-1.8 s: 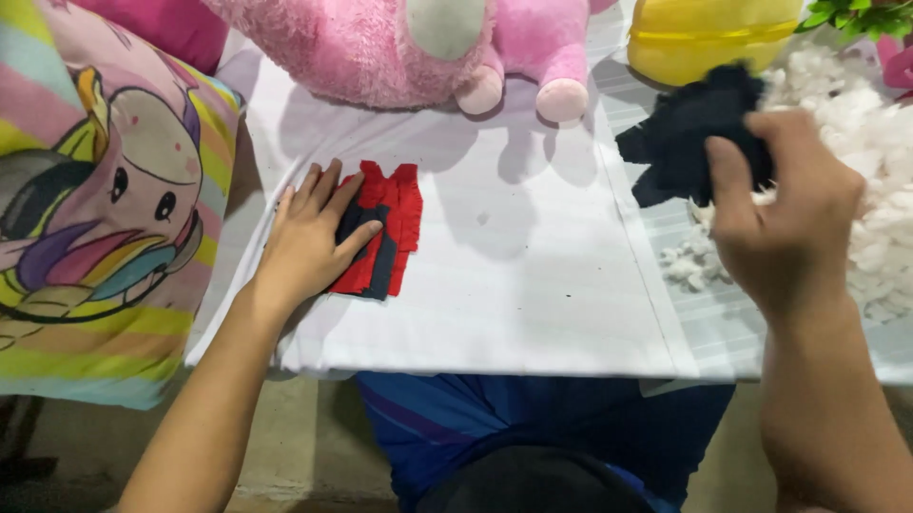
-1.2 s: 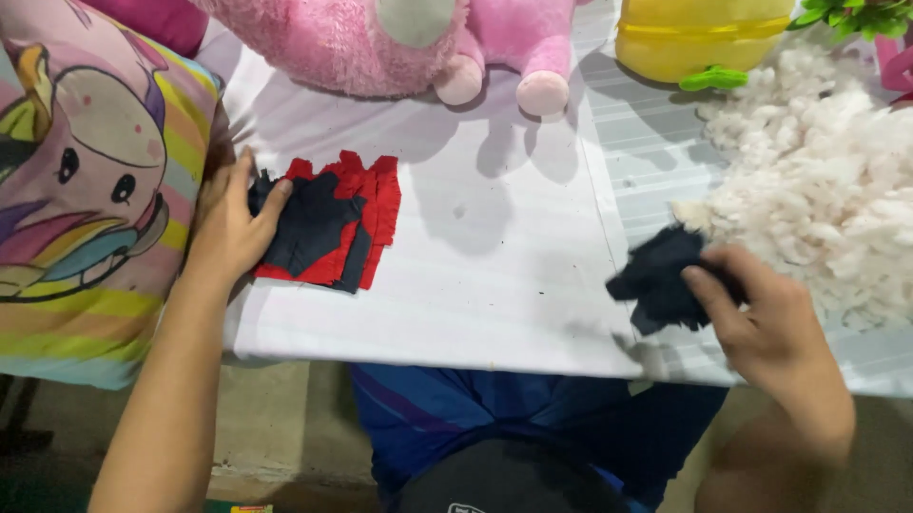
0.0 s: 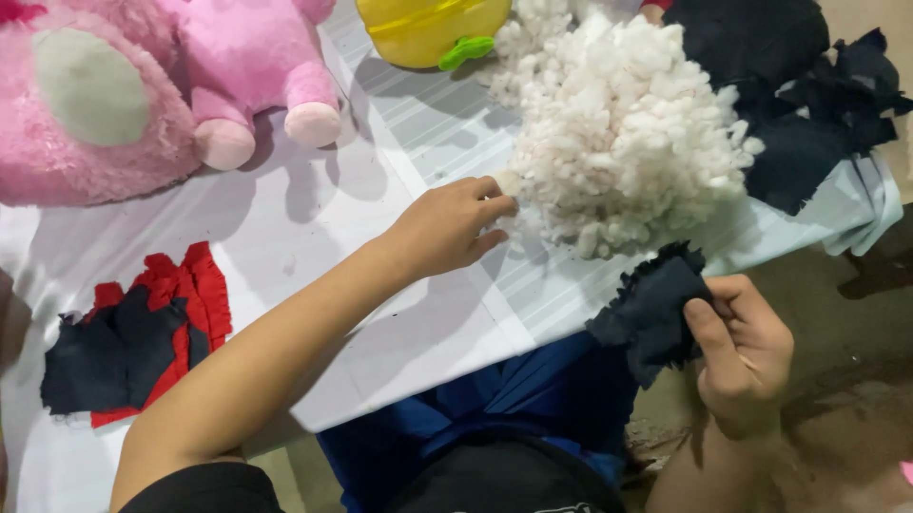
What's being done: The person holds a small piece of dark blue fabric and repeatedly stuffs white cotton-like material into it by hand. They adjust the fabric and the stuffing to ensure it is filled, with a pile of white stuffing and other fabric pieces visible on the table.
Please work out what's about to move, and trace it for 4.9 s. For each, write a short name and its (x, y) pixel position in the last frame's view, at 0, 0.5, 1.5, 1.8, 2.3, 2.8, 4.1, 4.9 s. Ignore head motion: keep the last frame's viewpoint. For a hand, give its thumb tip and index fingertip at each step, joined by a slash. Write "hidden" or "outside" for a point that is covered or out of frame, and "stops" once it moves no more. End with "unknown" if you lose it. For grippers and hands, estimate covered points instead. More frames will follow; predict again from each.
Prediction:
small dark blue fabric pouch: (653, 312) (669, 264) (422, 234) (351, 183) (369, 180) (367, 173) (356, 175) (337, 204)
small tuft of white stuffing: (522, 242) (453, 226) (337, 249) stops
left hand: (503, 238)/(508, 216) (432, 223)/(423, 224) (335, 210)/(329, 225) (338, 213)/(334, 227) (313, 227)/(301, 238) (307, 261)/(304, 255) (321, 211)/(327, 217) (300, 211)/(313, 208)
right hand: (697, 302)/(686, 300) (713, 254)/(702, 254) (412, 203)/(426, 217) (356, 155)/(361, 164) (380, 151)/(384, 163) (379, 145)/(384, 159) (364, 158)/(372, 162) (345, 201)/(342, 193)

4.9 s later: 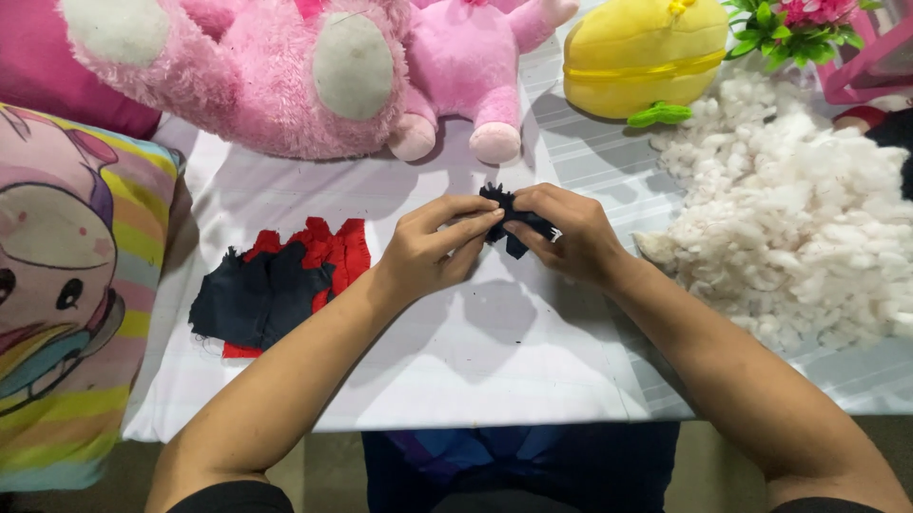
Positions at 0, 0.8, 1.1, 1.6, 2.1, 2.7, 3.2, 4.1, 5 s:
small dark blue fabric pouch: (511, 221) (510, 236) (514, 236) (521, 237) (519, 235) (513, 224) (506, 219) (505, 219) (507, 238)
left hand: (484, 219)/(501, 220) (495, 218)/(502, 219) (495, 222)/(499, 227) (506, 231)/(503, 237) (507, 229)/(498, 233) (496, 224)/(498, 217) (488, 217)/(484, 214) (490, 224)/(493, 215) (503, 233)/(508, 227)
right hand: (508, 218)/(511, 210) (499, 244)/(495, 228) (503, 242)/(497, 223) (506, 245)/(507, 217) (510, 246)/(510, 216) (516, 250)/(508, 200) (531, 230)/(511, 200) (551, 190)/(538, 187) (512, 224)/(506, 234)

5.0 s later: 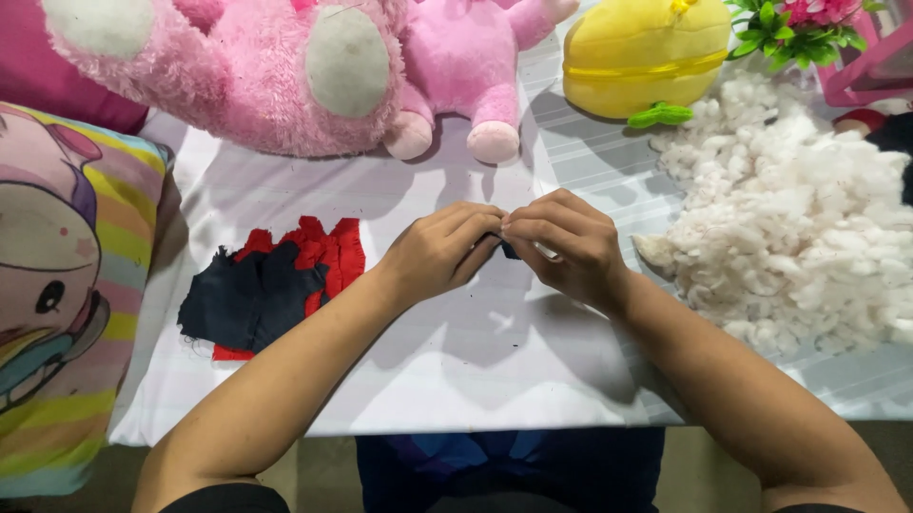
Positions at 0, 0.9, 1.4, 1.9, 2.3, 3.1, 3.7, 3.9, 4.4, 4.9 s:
small dark blue fabric pouch: (505, 241) (501, 235) (500, 240) (487, 216) (485, 216) (488, 216) (499, 230) (495, 235) (495, 242) (497, 246)
small tuft of white stuffing: (540, 242) (540, 242) (540, 242) (540, 242) (516, 261) (512, 260) (527, 230) (517, 225) (503, 226) (504, 233)
left hand: (501, 236)/(506, 230) (485, 223)/(502, 211) (504, 240)/(510, 223) (482, 220)/(476, 213) (482, 219)/(473, 210) (486, 218)/(477, 214) (492, 234)/(495, 228) (495, 238)/(497, 231) stops
right hand: (511, 226)/(505, 237) (498, 241)/(497, 231) (504, 233)/(504, 232) (518, 230)/(537, 228) (503, 270)/(513, 250) (519, 238)/(528, 247) (529, 209)/(520, 209) (521, 214)/(516, 219) (511, 225)/(506, 233) (504, 232)/(500, 233)

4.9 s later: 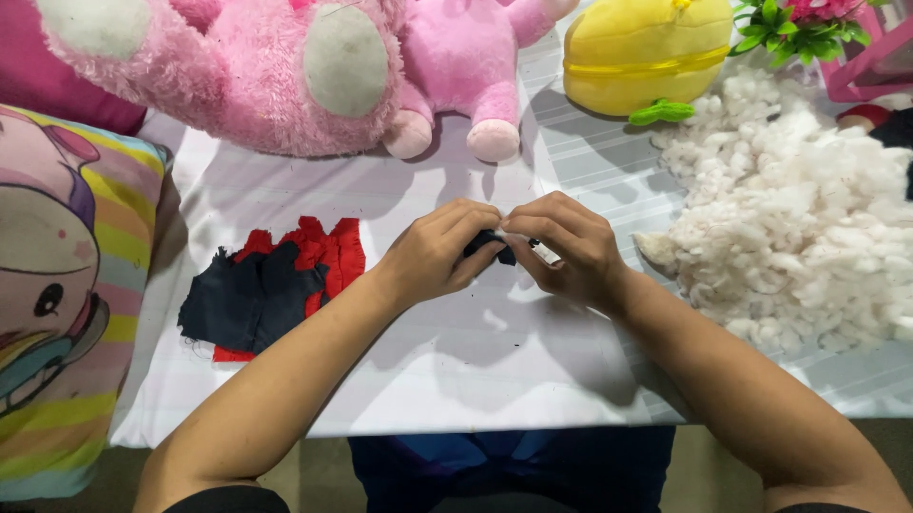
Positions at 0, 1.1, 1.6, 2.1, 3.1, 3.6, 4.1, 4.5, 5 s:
small dark blue fabric pouch: (498, 245) (498, 240) (493, 242) (494, 241) (507, 239) (501, 243) (507, 226) stops
left hand: (501, 242)/(502, 230) (495, 227)/(503, 215) (490, 224)/(502, 218) (483, 214)/(500, 204) (491, 217)/(499, 217) (488, 216)/(498, 216) (484, 221)/(495, 222) (480, 219)/(496, 217) (482, 223)/(504, 215)
right hand: (505, 231)/(501, 233) (518, 216)/(509, 219) (508, 233)/(503, 230) (520, 218)/(508, 217) (548, 203)/(512, 205) (500, 241)/(515, 228) (510, 228)/(519, 222) (505, 236)/(515, 227) (504, 236)/(513, 229)

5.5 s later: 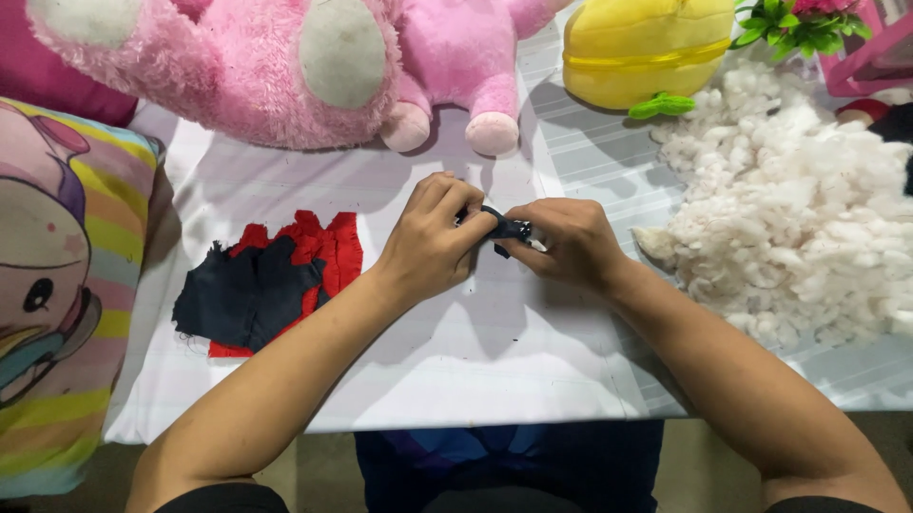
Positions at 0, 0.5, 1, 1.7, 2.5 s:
left hand: (478, 215)/(481, 229) (491, 220)/(497, 225) (494, 225)/(487, 226) (492, 227)/(498, 219) (498, 229)/(499, 219)

